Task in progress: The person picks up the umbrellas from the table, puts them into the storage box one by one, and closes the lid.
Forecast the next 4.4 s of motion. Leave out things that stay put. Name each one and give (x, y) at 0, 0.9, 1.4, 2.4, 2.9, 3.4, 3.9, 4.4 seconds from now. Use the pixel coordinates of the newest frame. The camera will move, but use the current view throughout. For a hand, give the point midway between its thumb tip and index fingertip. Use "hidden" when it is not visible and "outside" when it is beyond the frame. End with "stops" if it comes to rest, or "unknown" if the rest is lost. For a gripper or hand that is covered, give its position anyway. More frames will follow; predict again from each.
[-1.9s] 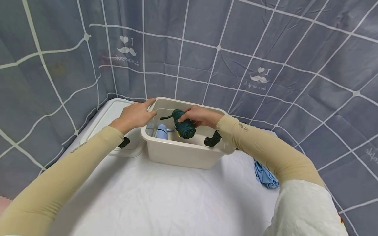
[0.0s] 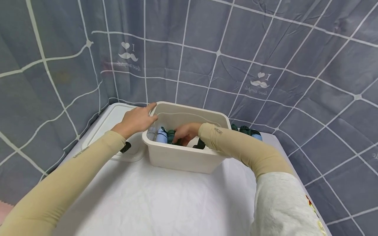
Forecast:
right hand: (170, 142) (176, 126) (182, 117) (223, 108) (246, 110) (263, 115) (275, 125) (279, 136)

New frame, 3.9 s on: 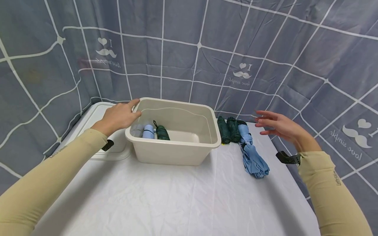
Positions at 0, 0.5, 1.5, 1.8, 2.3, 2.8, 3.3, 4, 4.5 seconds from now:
right hand: (256, 116) (262, 127) (259, 145) (256, 150) (252, 152) (252, 153) (251, 152) (251, 150) (253, 143)

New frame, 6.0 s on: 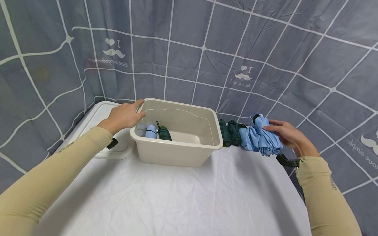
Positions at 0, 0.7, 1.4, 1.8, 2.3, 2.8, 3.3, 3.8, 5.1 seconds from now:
loosely folded light blue umbrella: (260, 136) (252, 123) (235, 112) (222, 109) (208, 109) (195, 114) (187, 121) (183, 127) (179, 132)
right hand: (264, 123) (256, 109) (237, 98) (224, 95) (209, 95) (195, 101) (184, 111) (179, 119) (176, 132)

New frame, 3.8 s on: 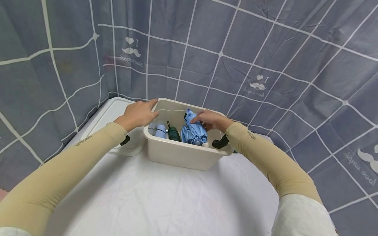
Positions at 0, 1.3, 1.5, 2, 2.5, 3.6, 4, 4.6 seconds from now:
loosely folded light blue umbrella: (193, 130) (188, 136) (188, 137) stops
right hand: (190, 122) (185, 135) (184, 136) (184, 140) (183, 141) (183, 140) (189, 130) (197, 120)

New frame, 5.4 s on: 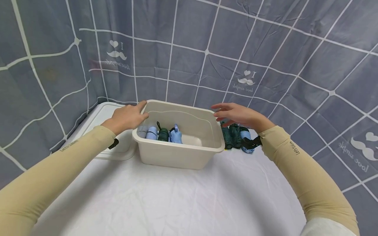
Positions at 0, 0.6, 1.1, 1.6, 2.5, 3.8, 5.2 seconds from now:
dark green folded umbrella: (227, 136) (227, 136) (227, 136) (227, 136) (227, 136) (227, 136) (220, 130)
right hand: (211, 111) (233, 107) (238, 113) (237, 120) (231, 127) (224, 135) (225, 133)

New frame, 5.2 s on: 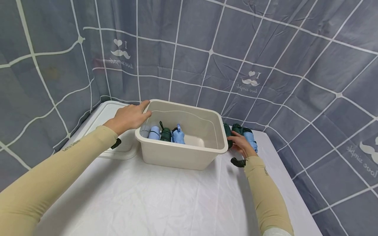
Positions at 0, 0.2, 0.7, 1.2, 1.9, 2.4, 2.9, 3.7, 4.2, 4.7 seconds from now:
dark green folded umbrella: (228, 134) (228, 134) (230, 134) (233, 129) (239, 122) (241, 115) (241, 109) (227, 106) (209, 113) (200, 122)
right hand: (228, 135) (228, 134) (230, 133) (234, 128) (241, 120) (244, 112) (243, 106) (228, 100) (210, 108) (198, 117)

